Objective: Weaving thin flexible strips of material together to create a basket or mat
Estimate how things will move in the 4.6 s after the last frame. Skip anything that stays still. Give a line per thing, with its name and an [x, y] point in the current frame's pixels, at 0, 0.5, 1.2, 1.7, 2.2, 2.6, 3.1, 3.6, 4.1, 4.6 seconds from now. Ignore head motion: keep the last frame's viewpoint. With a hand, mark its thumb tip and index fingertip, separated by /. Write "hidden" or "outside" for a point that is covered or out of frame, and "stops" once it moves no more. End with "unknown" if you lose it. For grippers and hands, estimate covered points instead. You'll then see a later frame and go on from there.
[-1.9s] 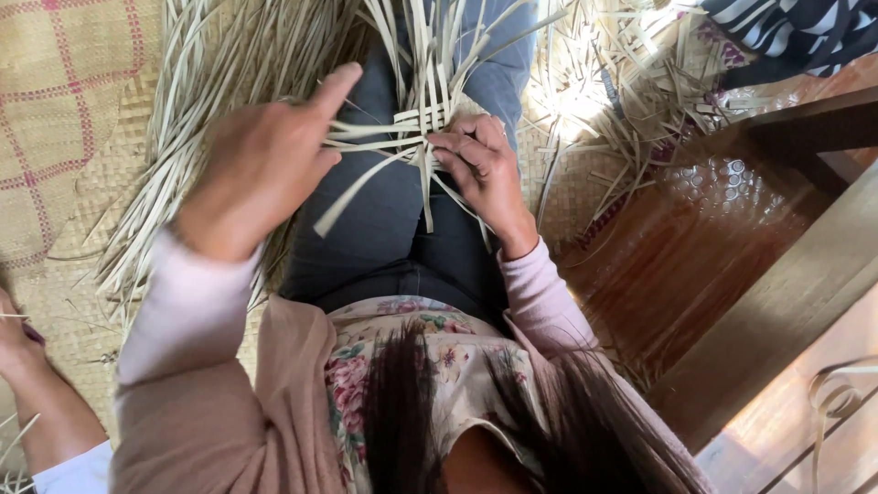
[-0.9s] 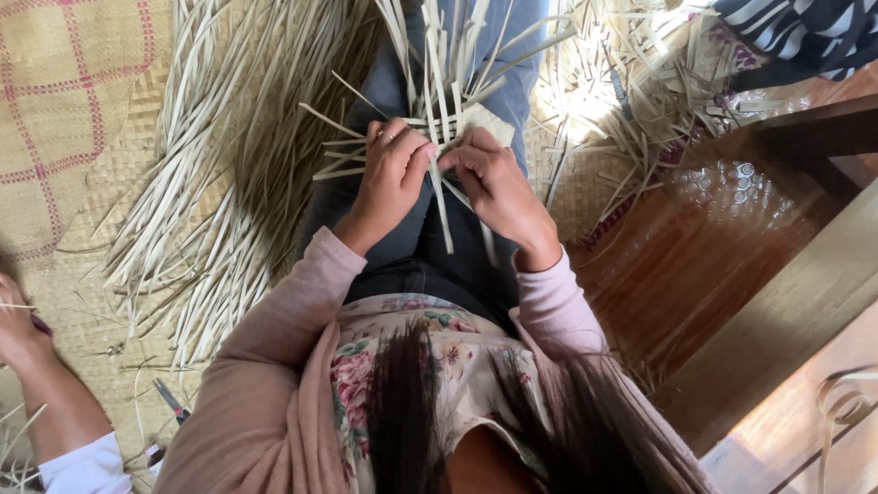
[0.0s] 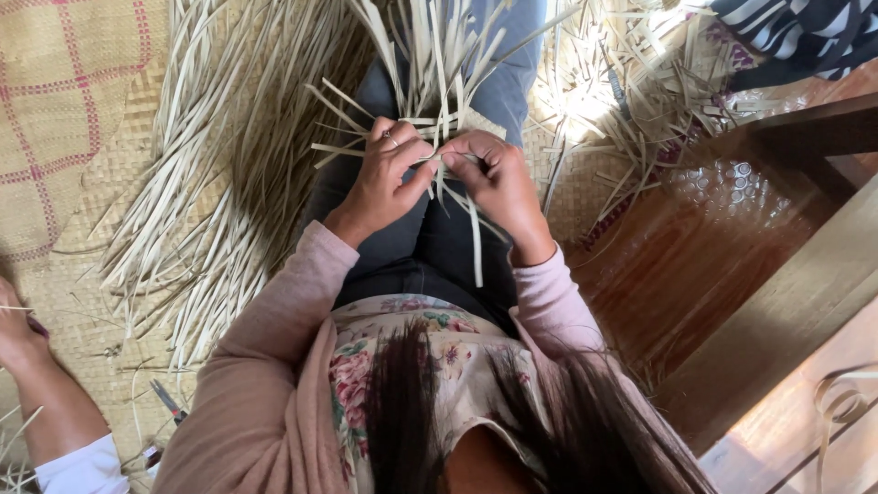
partly woven straw basket with loose strips: [447, 134] [440, 137] [443, 136] [448, 135] [453, 144] [447, 141] [442, 141] [514, 172] [519, 175] [424, 138]
left hand: [441, 160]/[430, 165] [439, 162]/[425, 169] [435, 152]/[429, 168] [431, 155]/[423, 172] [424, 174]/[424, 181] [418, 167]/[423, 169] [426, 168]/[433, 165] [512, 198]/[508, 198] [515, 185]/[503, 195] [423, 155]/[418, 154]
right hand: [445, 160]/[441, 158] [441, 154]/[452, 153] [441, 167]/[439, 151] [438, 162]/[434, 159] [442, 176]/[437, 176] [441, 182]/[433, 177] [436, 162]/[451, 158] [505, 187]/[505, 185] [495, 216]/[499, 210] [429, 156]/[442, 140]

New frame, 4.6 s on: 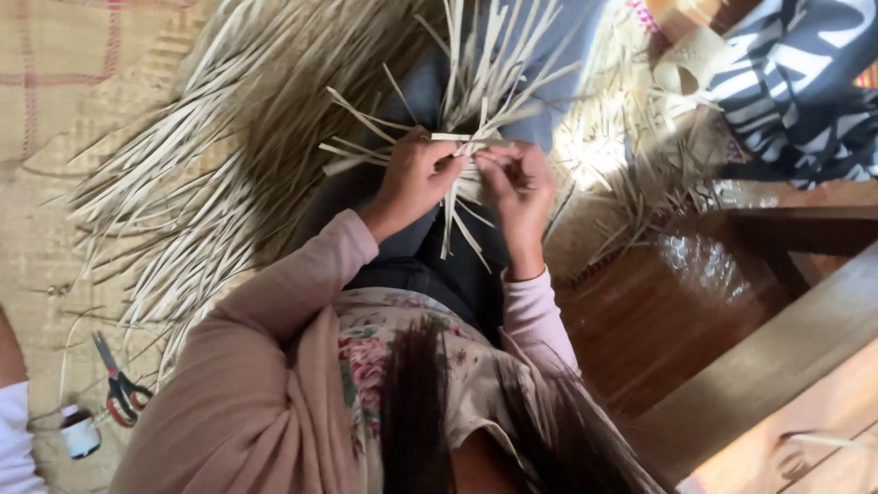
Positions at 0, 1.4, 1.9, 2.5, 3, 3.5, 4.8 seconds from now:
left hand: [466, 160]/[460, 158] [447, 161]/[456, 136] [462, 163]/[463, 133] [437, 163]/[436, 134] [435, 171]/[436, 183] [446, 179]/[446, 177] [450, 172]/[450, 172]
right hand: [479, 162]/[496, 151] [464, 175]/[466, 159] [479, 181]/[466, 172] [431, 195]/[454, 190] [458, 184]/[446, 185] [468, 172]/[468, 172] [461, 176]/[461, 173]

